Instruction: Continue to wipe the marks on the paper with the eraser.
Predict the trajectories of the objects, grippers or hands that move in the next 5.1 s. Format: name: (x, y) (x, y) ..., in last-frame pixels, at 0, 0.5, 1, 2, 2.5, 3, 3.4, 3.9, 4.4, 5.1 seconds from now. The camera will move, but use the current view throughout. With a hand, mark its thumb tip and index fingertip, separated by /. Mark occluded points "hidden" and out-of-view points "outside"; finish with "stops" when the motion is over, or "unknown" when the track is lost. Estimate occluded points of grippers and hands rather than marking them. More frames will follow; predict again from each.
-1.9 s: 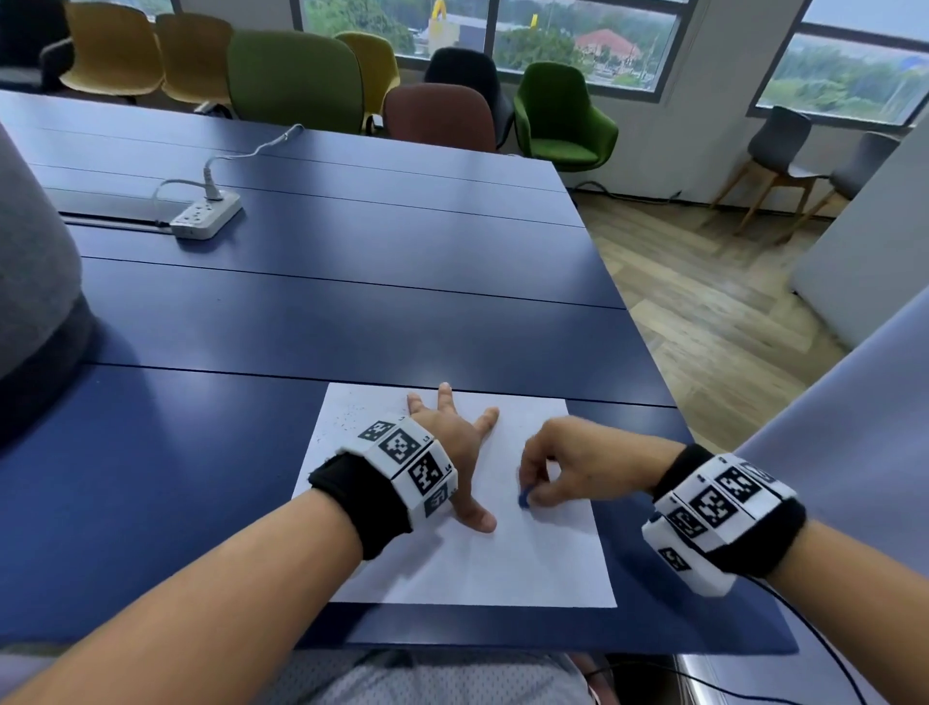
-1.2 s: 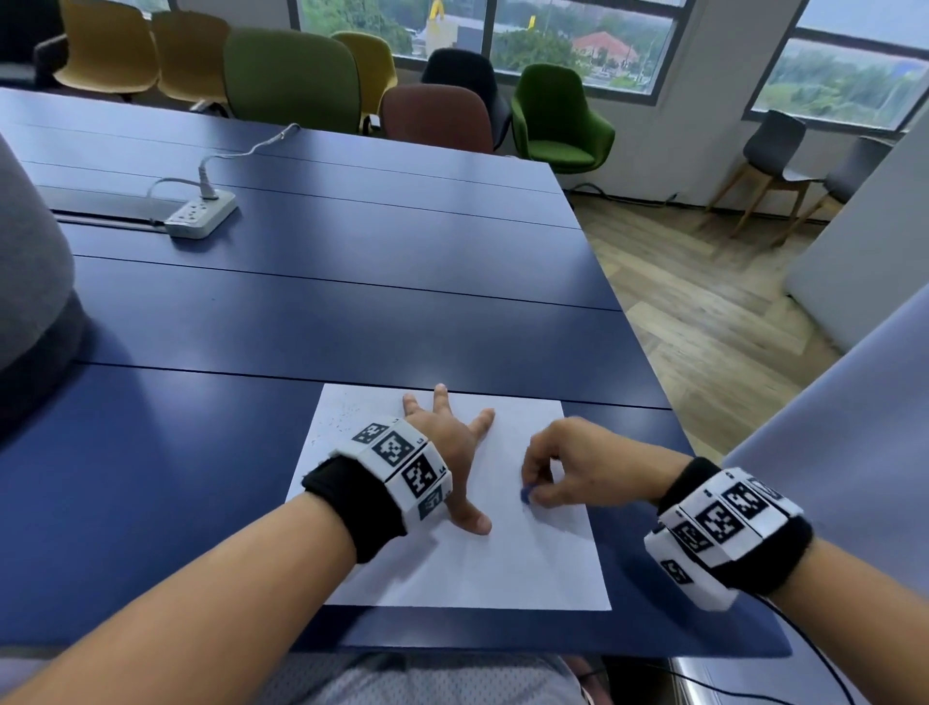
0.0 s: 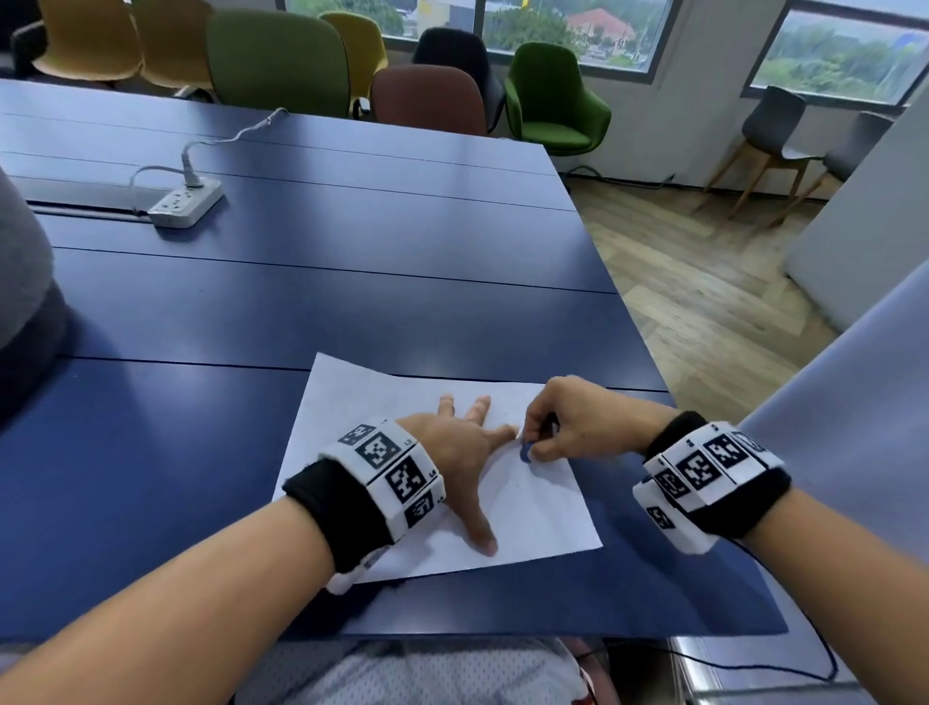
small blue eraser: (525, 452) (539, 479) (527, 444) (503, 468) (494, 501) (485, 493) (465, 510) (475, 471) (449, 495) (487, 481)
left hand: (486, 554)/(517, 426) (488, 572)/(516, 415) (487, 571)/(509, 409) (492, 569)/(496, 401) (492, 570)/(498, 404) (466, 574)/(475, 414) (449, 577)/(467, 408) stops
right hand: (532, 457)/(532, 456) (541, 481)/(543, 478) (528, 448)/(532, 445) (505, 473)/(509, 467) (496, 502)/(496, 494) (485, 496)/(498, 492) (465, 505)/(478, 503) (473, 470)/(497, 474) (458, 490)/(486, 497) (491, 473)/(522, 479)

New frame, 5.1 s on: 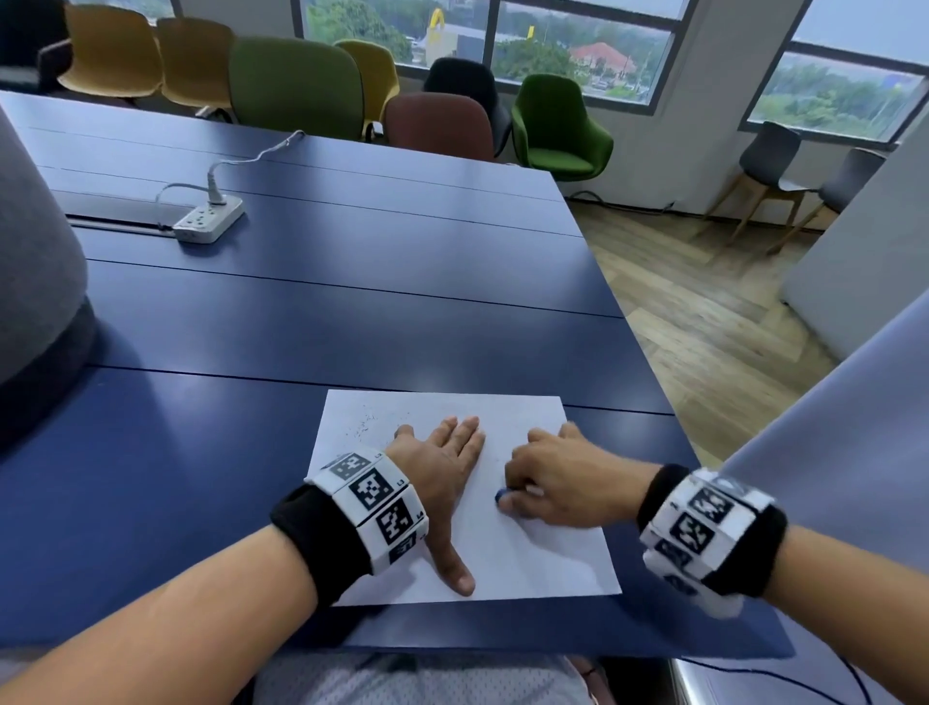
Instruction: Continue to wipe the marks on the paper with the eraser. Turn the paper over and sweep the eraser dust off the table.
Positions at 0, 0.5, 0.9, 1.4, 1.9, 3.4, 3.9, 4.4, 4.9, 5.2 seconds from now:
white sheet of paper: (453, 494) (453, 494) (453, 494) (453, 495) (451, 485) (455, 338) (437, 291) (465, 281) (459, 314) (466, 322)
small blue eraser: (502, 497) (556, 408) hidden hidden hidden (537, 337) stops
left hand: (465, 588)/(481, 423) (464, 589)/(484, 422) (460, 591)/(476, 424) (414, 461)/(400, 370) (339, 395)/(334, 377) (301, 276)/(302, 285) (300, 172)/(295, 171) (374, 199)/(369, 196) (379, 260)/(377, 255) (346, 310)/(308, 309)
right hand: (504, 489)/(533, 497) (554, 418)/(584, 434) (589, 420)/(619, 435) (551, 434)/(525, 399) (551, 436)/(536, 414) (599, 345)/(611, 272) (617, 366)/(631, 347) (564, 348)/(562, 350) (537, 330)/(534, 329) (539, 338)/(553, 343)

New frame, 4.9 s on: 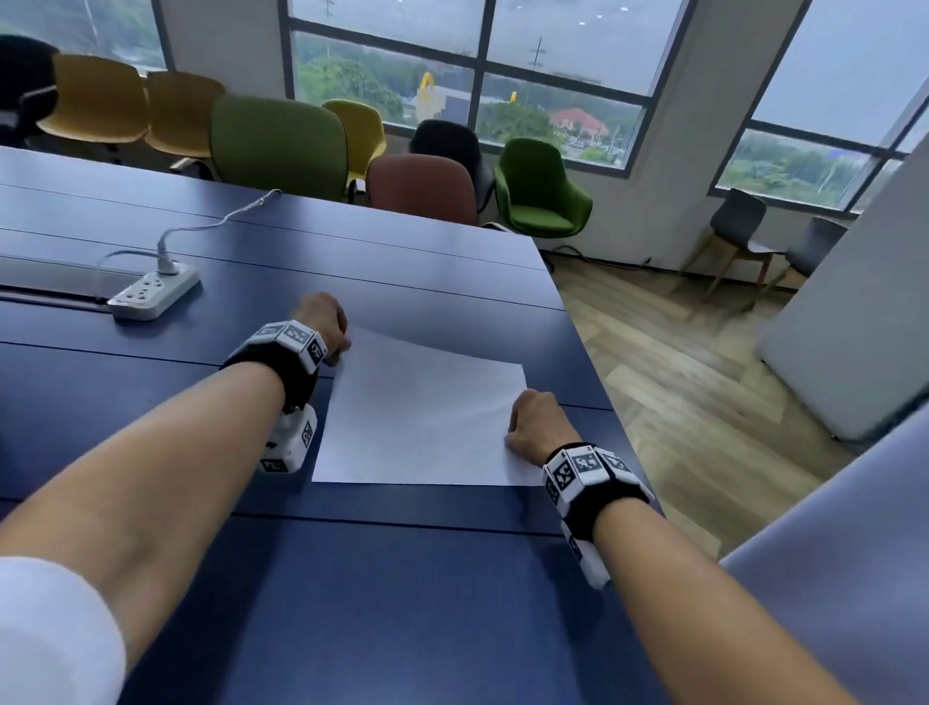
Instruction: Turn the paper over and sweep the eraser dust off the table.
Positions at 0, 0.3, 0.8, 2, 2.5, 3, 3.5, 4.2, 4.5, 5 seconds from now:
left hand: (343, 347)/(340, 343) (295, 419)/(251, 412) (240, 654)/(199, 527) (287, 699)/(204, 580) outside/(373, 619) outside/(154, 668) outside/(439, 622) outside/(590, 607) (557, 652)/(514, 545) outside/(464, 590)
right hand: (520, 431)/(516, 428) (522, 465)/(538, 469) outside outside outside outside outside outside outside outside

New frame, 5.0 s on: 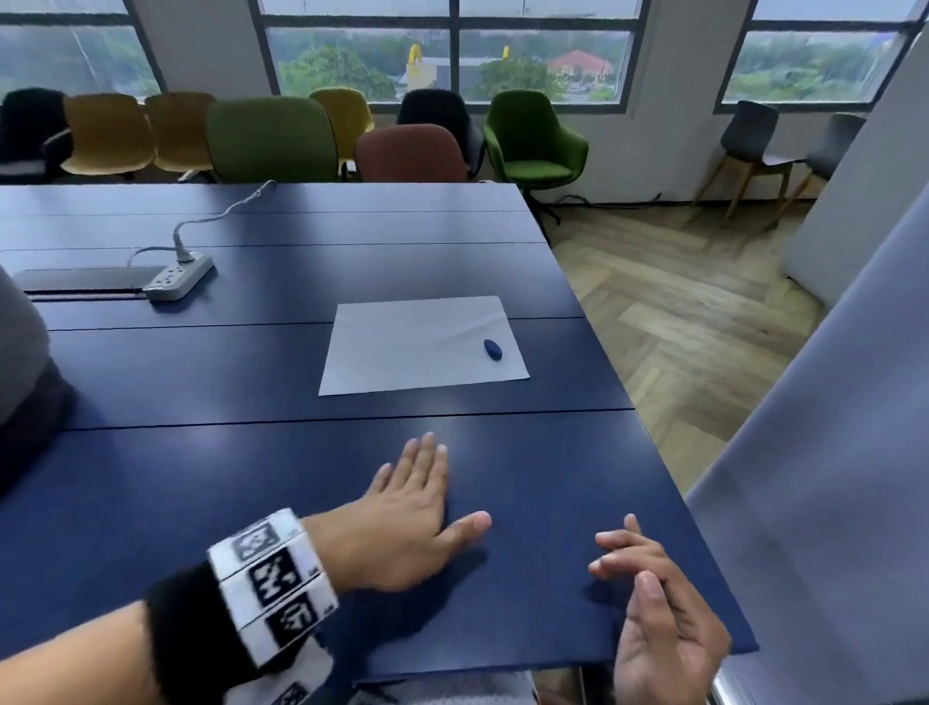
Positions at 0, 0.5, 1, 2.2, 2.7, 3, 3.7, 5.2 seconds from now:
brown rectangular waste bin: hidden hidden (654, 698) (654, 698) (654, 698) (687, 634) hidden (786, 548)
left hand: (486, 517)/(437, 445) (595, 553)/(554, 503) (447, 474)/(410, 408) (548, 549)/(511, 455) (580, 610)/(577, 452) (607, 616)/(595, 444) (585, 612)/(582, 447) outside/(800, 557)
right hand: (645, 570)/(606, 573) (681, 569)/(628, 555) (421, 614)/(462, 546) (635, 527)/(662, 465) (719, 617)/(749, 652) (695, 691)/(700, 689) (697, 642)/(713, 641) (838, 583)/(881, 598)

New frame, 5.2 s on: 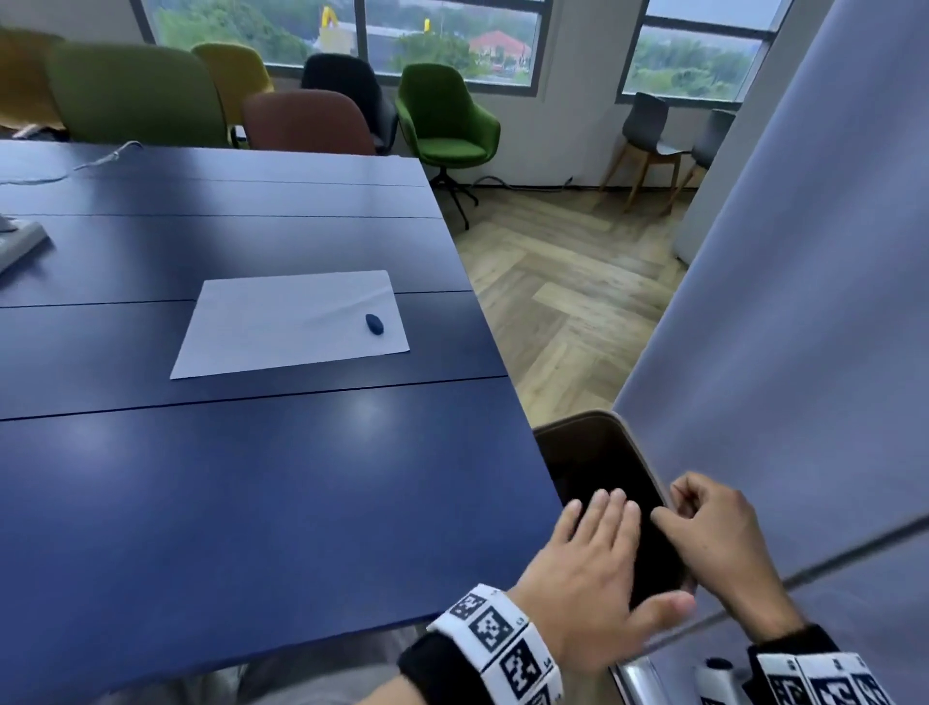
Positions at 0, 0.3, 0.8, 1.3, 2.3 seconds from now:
brown rectangular waste bin: (602, 487) (604, 534) (607, 505) (599, 545) (586, 544)
left hand: (701, 602)/(627, 495) (435, 440)/(385, 385) (663, 621)/(615, 511) (523, 553)/(455, 561) (534, 509)/(496, 439)
right hand: (661, 514)/(687, 521) (664, 524)/(690, 530) (661, 523)/(686, 531) (650, 532)/(683, 546) (635, 566)/(657, 574)

